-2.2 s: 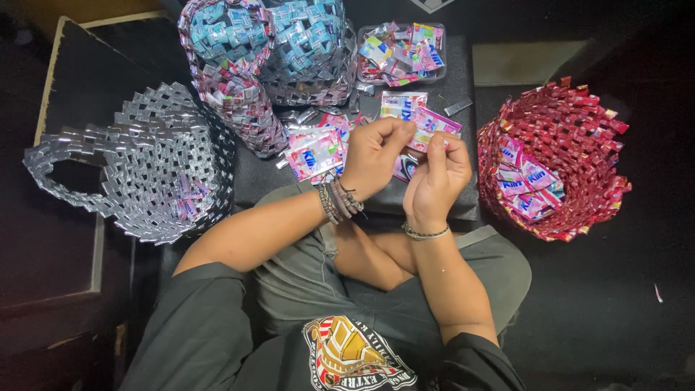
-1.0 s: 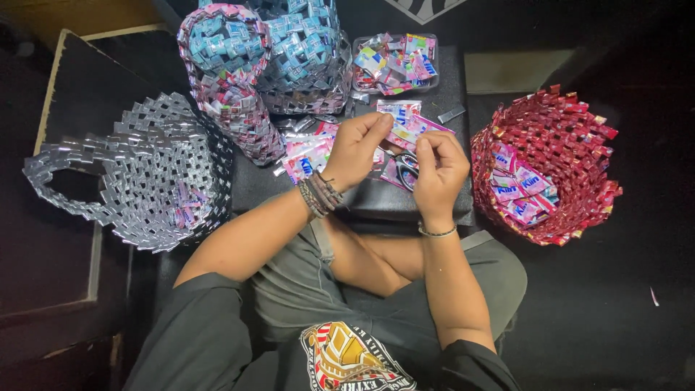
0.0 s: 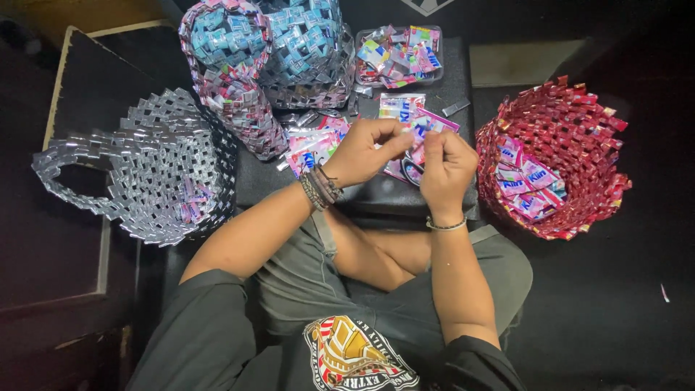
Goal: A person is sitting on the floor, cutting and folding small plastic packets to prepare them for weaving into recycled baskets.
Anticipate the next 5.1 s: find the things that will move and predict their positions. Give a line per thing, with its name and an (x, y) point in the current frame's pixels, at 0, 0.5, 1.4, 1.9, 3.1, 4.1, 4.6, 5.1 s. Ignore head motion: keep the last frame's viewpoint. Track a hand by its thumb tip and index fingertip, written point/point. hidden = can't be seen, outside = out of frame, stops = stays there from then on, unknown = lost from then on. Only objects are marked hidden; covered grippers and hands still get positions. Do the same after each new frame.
pink Klin plastic packet: (418, 135) (429, 146) (409, 130) (407, 127) (403, 154) (390, 136) (390, 144) (393, 155)
left hand: (413, 139)/(406, 154) (415, 148)/(422, 144) (398, 121)/(398, 134) (397, 118)/(399, 133) (402, 147)/(391, 139) (375, 124)/(380, 117) (380, 136)/(388, 127) (385, 151)/(385, 148)
right hand: (431, 129)/(426, 160) (459, 129)/(433, 162) (413, 138)/(424, 122) (403, 137)/(411, 130) (399, 163)/(431, 139) (412, 135)/(419, 119) (410, 141)/(411, 125) (398, 154)/(410, 155)

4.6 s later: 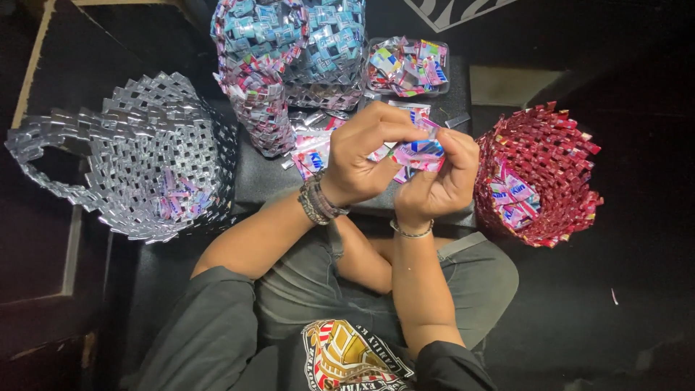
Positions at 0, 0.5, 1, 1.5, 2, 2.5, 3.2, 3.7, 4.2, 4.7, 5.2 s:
pink Klin plastic packet: (420, 151) (419, 162) (413, 178) (443, 160) (454, 157) (447, 149) (442, 152) (442, 150) (439, 159) (439, 168) (438, 166)
left hand: (414, 143)/(423, 135) (416, 157)/(417, 155) (405, 199)/(398, 169) (440, 168)/(434, 169) (449, 152)/(446, 144) (439, 142)/(434, 150) (441, 157)/(439, 152) (441, 168)/(441, 138) (428, 158)/(436, 154) (423, 164)/(433, 160) (429, 164)/(433, 163)
right hand: (437, 150)/(438, 135) (419, 161)/(432, 163) (423, 201)/(425, 186) (449, 165)/(456, 167) (455, 159)/(458, 146) (452, 154)/(449, 157) (450, 155)/(450, 151) (449, 159)/(475, 148) (442, 163)/(445, 152) (453, 173)/(448, 163) (441, 174)/(435, 170)

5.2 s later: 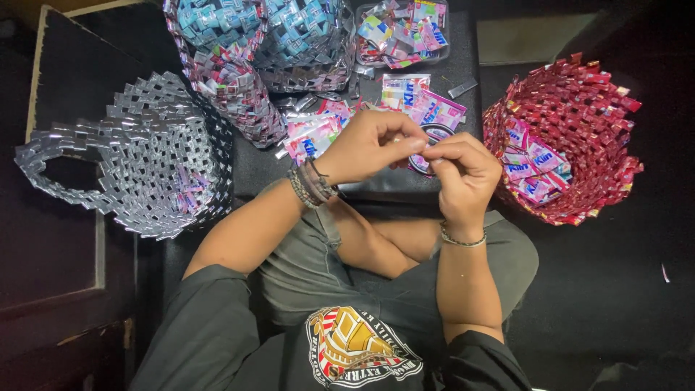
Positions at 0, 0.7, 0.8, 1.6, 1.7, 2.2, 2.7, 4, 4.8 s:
pink Klin plastic packet: (428, 147) (423, 140) (420, 143) (427, 140) (428, 140) (425, 137) (427, 139) (423, 126) (424, 130)
left hand: (416, 145)/(422, 144) (410, 143)/(411, 151) (406, 144)/(409, 151) (411, 131)/(417, 137) (410, 130)/(414, 136) (418, 128)/(418, 146) (418, 127)/(422, 144) (402, 111)/(403, 140) (418, 139)/(418, 144)
right hand: (432, 155)/(425, 151) (429, 141)/(423, 152) (431, 139)/(425, 155) (445, 137)/(441, 146) (448, 139)/(442, 142) (435, 135)/(427, 151) (433, 134)/(423, 150) (459, 133)/(436, 123) (433, 137)/(453, 113)

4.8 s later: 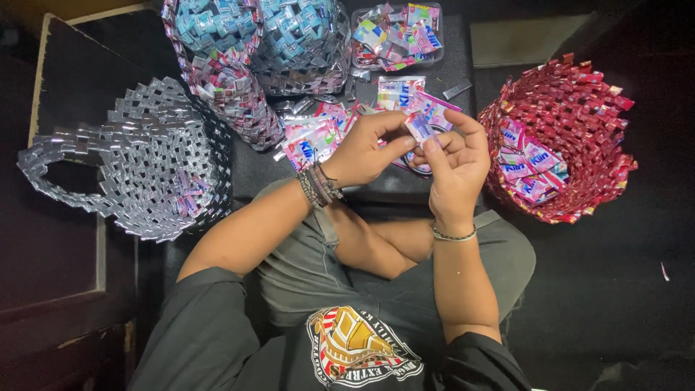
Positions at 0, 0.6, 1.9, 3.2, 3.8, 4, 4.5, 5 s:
left hand: (415, 139)/(415, 145) (415, 143)/(415, 145) (417, 134)/(422, 129) (413, 131)/(427, 102) (407, 123)/(417, 98) (408, 124)/(420, 98) (410, 125)/(426, 108) (410, 122)/(407, 123)
right hand: (430, 138)/(450, 113) (423, 139)/(452, 114) (437, 134)/(448, 128) (431, 138)/(438, 130) (417, 137)/(428, 129) (419, 137)/(427, 131) (427, 146)/(425, 152) (402, 143)/(416, 148)

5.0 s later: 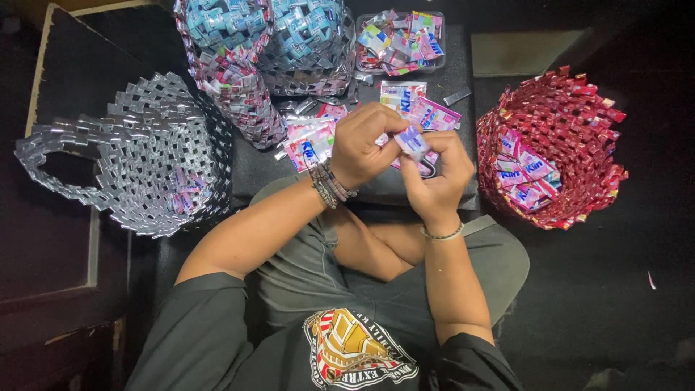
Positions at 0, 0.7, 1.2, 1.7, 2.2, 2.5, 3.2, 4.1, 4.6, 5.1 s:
pink Klin plastic packet: (412, 142) (416, 144) (417, 144) (416, 165) (402, 185) (404, 175) (415, 151) (413, 135) (408, 121) (417, 142)
left hand: (412, 126)/(408, 127) (406, 137)/(403, 130) (400, 138)/(412, 126) (400, 162)/(407, 160) (383, 189)/(377, 185) (393, 182)/(377, 176) (398, 146)/(389, 158) (402, 131)/(399, 136) (397, 117)/(396, 114) (423, 148)/(423, 130)
right hand: (403, 146)/(416, 152) (434, 133)/(433, 135) (431, 138)/(436, 131) (419, 163)/(431, 162) (418, 199)/(425, 196) (420, 183)/(423, 184) (434, 150)/(429, 136) (428, 133)/(427, 134) (432, 129)/(437, 114) (403, 139)/(420, 125)

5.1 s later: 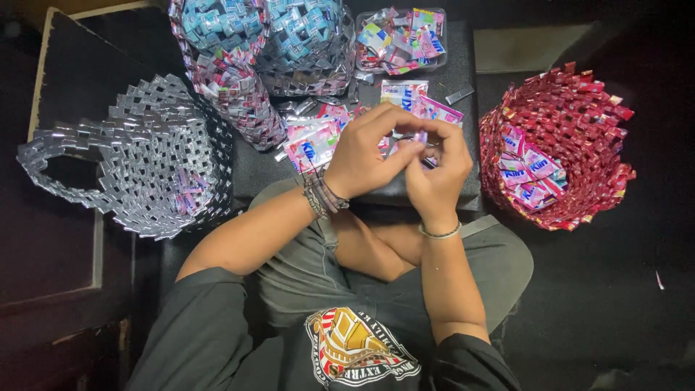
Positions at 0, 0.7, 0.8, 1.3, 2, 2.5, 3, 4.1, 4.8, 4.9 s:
pink Klin plastic packet: (418, 138) (418, 134) (421, 135) (417, 139) (417, 132) (425, 132) (412, 116) (422, 133) (208, 54) (206, 55)
left hand: (425, 145)/(424, 127) (414, 135)/(416, 125) (414, 136)/(423, 126) (411, 138)/(410, 139) (407, 137)/(408, 135) (413, 132)/(413, 139) (404, 117)/(403, 120) (413, 130)/(408, 141) (205, 57)/(200, 62) (205, 57)/(198, 59)
right hand: (405, 136)/(421, 121) (429, 137)/(434, 126) (431, 139)/(438, 125) (416, 138)/(421, 138) (434, 130)/(443, 126) (442, 126)/(433, 137) (487, 126)/(467, 127) (435, 132)/(432, 139) (452, 135)/(452, 133) (450, 132)/(451, 132)

